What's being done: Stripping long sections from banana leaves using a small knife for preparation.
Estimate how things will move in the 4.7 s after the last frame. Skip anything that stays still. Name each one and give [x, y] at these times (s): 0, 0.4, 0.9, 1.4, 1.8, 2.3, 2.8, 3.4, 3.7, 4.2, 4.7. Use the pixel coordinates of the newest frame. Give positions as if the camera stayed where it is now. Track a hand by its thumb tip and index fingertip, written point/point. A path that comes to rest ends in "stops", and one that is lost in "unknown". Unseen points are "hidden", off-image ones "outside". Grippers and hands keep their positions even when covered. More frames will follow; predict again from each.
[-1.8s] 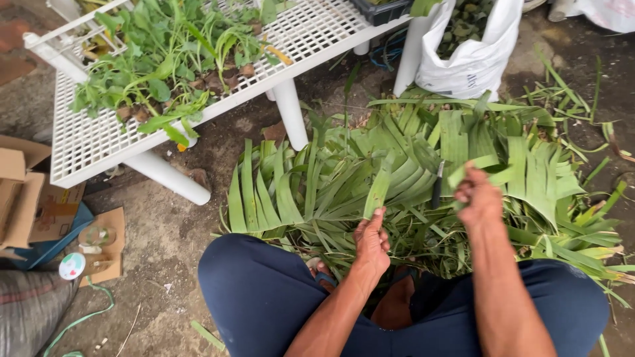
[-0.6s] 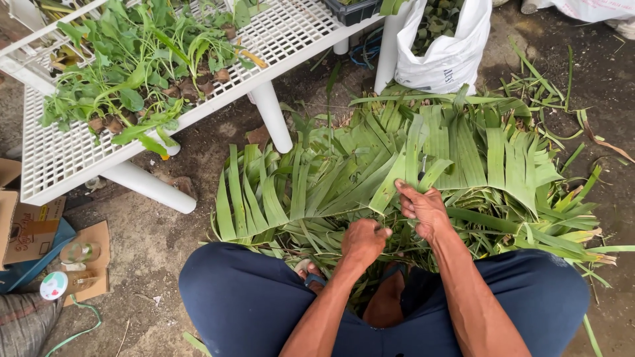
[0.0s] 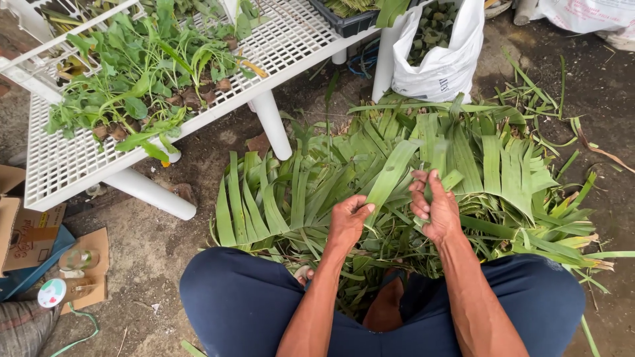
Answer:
bunch of banana leaf strips: [438, 176] [437, 174] [429, 176] [402, 182] [404, 183] [404, 183] [403, 185] [400, 184] [398, 185] [514, 169] [404, 180]
right hand: [434, 168]/[414, 171] [423, 175]/[410, 176] [403, 183]/[398, 181] [381, 205]/[381, 201] [384, 205]/[383, 201] [383, 206]/[383, 203] [383, 206]/[383, 203] [381, 207]/[381, 206] [382, 206]/[382, 207] [527, 152]/[526, 149] [376, 189]/[387, 214]

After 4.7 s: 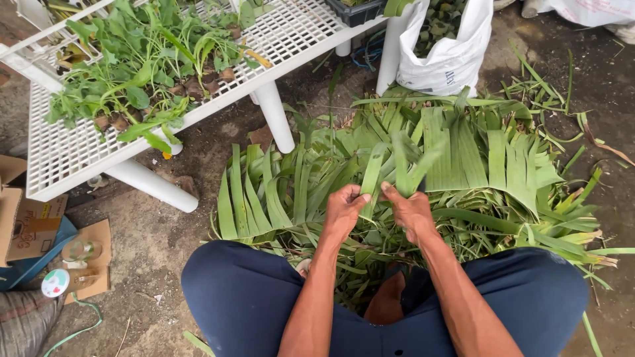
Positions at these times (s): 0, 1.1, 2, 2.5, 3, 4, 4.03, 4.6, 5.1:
bunch of banana leaf strips: [410, 174] [422, 175] [407, 175] [526, 210] [155, 274] [423, 187] [424, 185] [477, 180] [432, 184]
left hand: [369, 198]/[368, 195] [333, 186]/[358, 207] [327, 197]/[340, 199] [335, 194]/[342, 189] [369, 192]/[365, 191] [349, 203]/[358, 193] [348, 203]/[358, 193] [370, 201]/[372, 196] [377, 209]/[376, 201]
right hand: [381, 182]/[391, 207] [393, 184]/[399, 180] [373, 195]/[381, 192] [470, 224]/[452, 189] [444, 199]/[405, 174] [389, 194]/[395, 199] [388, 194]/[396, 199] [472, 175]/[470, 189] [407, 184]/[401, 190]

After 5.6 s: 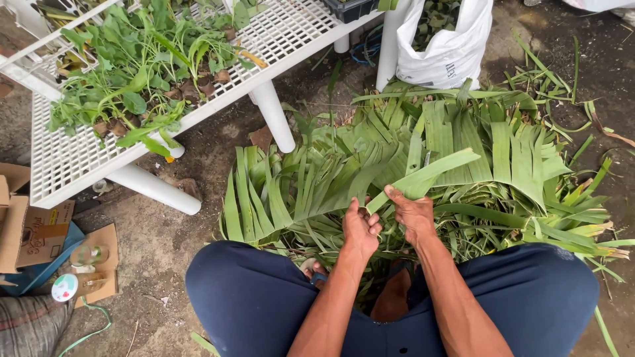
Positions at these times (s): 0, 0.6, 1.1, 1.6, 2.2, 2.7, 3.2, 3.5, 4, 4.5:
bunch of banana leaf strips: [425, 177] [486, 169] [410, 172] [418, 167] [434, 164] stops
left hand: [350, 195]/[367, 198] [372, 202]/[383, 206] [386, 207]/[388, 214] [368, 199]/[371, 193] [367, 198]/[367, 192] [364, 196]/[368, 190] [365, 197]/[370, 191] [370, 197]/[372, 188] [372, 198]/[373, 190] [368, 196]/[369, 187]
right hand: [387, 192]/[395, 193] [464, 164]/[461, 167] [389, 191]/[396, 195] [397, 189]/[400, 188] [420, 173]/[403, 181] [398, 188]/[404, 186] [399, 188]/[404, 184] [401, 188]/[407, 184] [402, 190]/[409, 182] [399, 191]/[403, 182]

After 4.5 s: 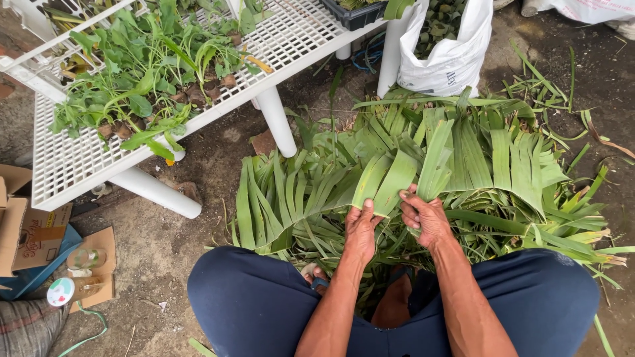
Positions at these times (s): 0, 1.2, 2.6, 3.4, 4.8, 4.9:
bunch of banana leaf strips: [434, 169] [428, 165] [425, 167] [431, 164] [447, 171] [436, 173]
left hand: [370, 200]/[370, 190] [373, 201]/[374, 194] [381, 204]/[378, 198] [380, 204]/[379, 200] [360, 199]/[366, 204] [360, 198]/[364, 203]
right hand: [401, 195]/[405, 186] [395, 194]/[404, 198] [396, 202]/[398, 195] [400, 192]/[402, 188] [414, 184]/[413, 199] [403, 188]/[401, 200]

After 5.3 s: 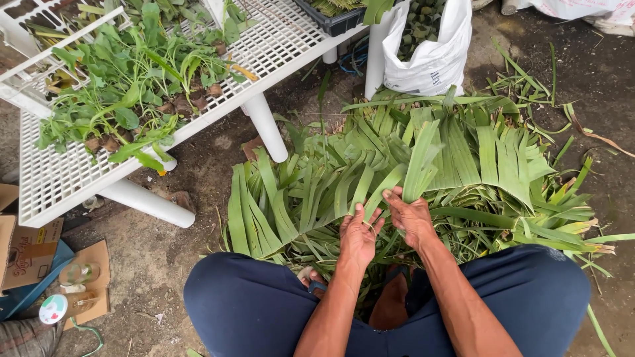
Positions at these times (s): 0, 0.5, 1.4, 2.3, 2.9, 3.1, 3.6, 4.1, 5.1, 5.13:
bunch of banana leaf strips: [421, 169] [416, 171] [425, 172] [399, 181] [423, 179] [406, 183] [407, 179] [451, 176] [417, 175] [416, 175]
left hand: [356, 204]/[357, 212] [354, 202]/[366, 207] [360, 202]/[376, 212] [378, 211]/[367, 223] [346, 212]/[365, 223] [358, 211]/[370, 223] [347, 213]/[363, 216] [361, 213]/[376, 214] [368, 210]/[367, 206] [368, 210]/[367, 206]
right hand: [385, 195]/[389, 191] [382, 195]/[389, 198] [391, 191]/[397, 191] [384, 186]/[378, 205] [396, 187]/[390, 193] [377, 198]/[384, 207] [373, 198]/[381, 200] [421, 179]/[416, 182] [382, 196]/[388, 191] [382, 196]/[388, 191]

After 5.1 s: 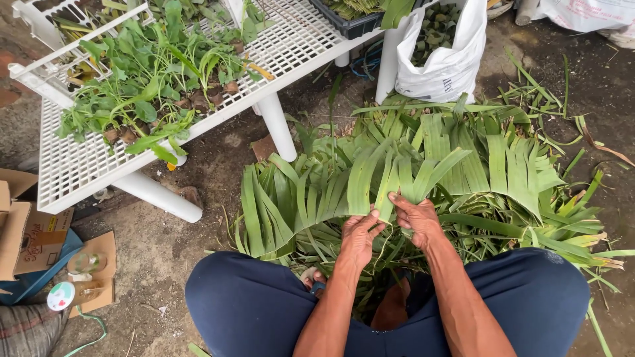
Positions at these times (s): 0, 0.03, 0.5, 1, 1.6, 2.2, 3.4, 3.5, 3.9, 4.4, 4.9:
split banana leaf section: [316, 198] [315, 198] [316, 199] [314, 199] [313, 200] [314, 200] [312, 204] [307, 205] [306, 210] [303, 209] [300, 212]
bunch of banana leaf strips: [425, 178] [425, 179] [423, 181] [419, 177] [418, 177] [418, 176] [438, 174] [488, 162] [466, 186] [417, 186] [432, 182]
left hand: [375, 212]/[374, 207] [375, 212]/[374, 208] [379, 213]/[376, 216] [375, 209]/[369, 214] [375, 209]/[369, 213] [375, 210]/[371, 212] [373, 215]/[373, 213] [367, 215]/[367, 213] [359, 211]/[357, 216] [360, 207]/[356, 216] [363, 208]/[365, 213]
right hand: [390, 198]/[396, 193] [389, 198]/[395, 194] [390, 200]/[395, 195] [381, 205]/[388, 200] [384, 206]/[387, 203] [384, 207]/[388, 202] [406, 176]/[415, 181] [465, 144]/[463, 145] [434, 185]/[428, 194] [381, 196]/[387, 201] [405, 184]/[401, 190]

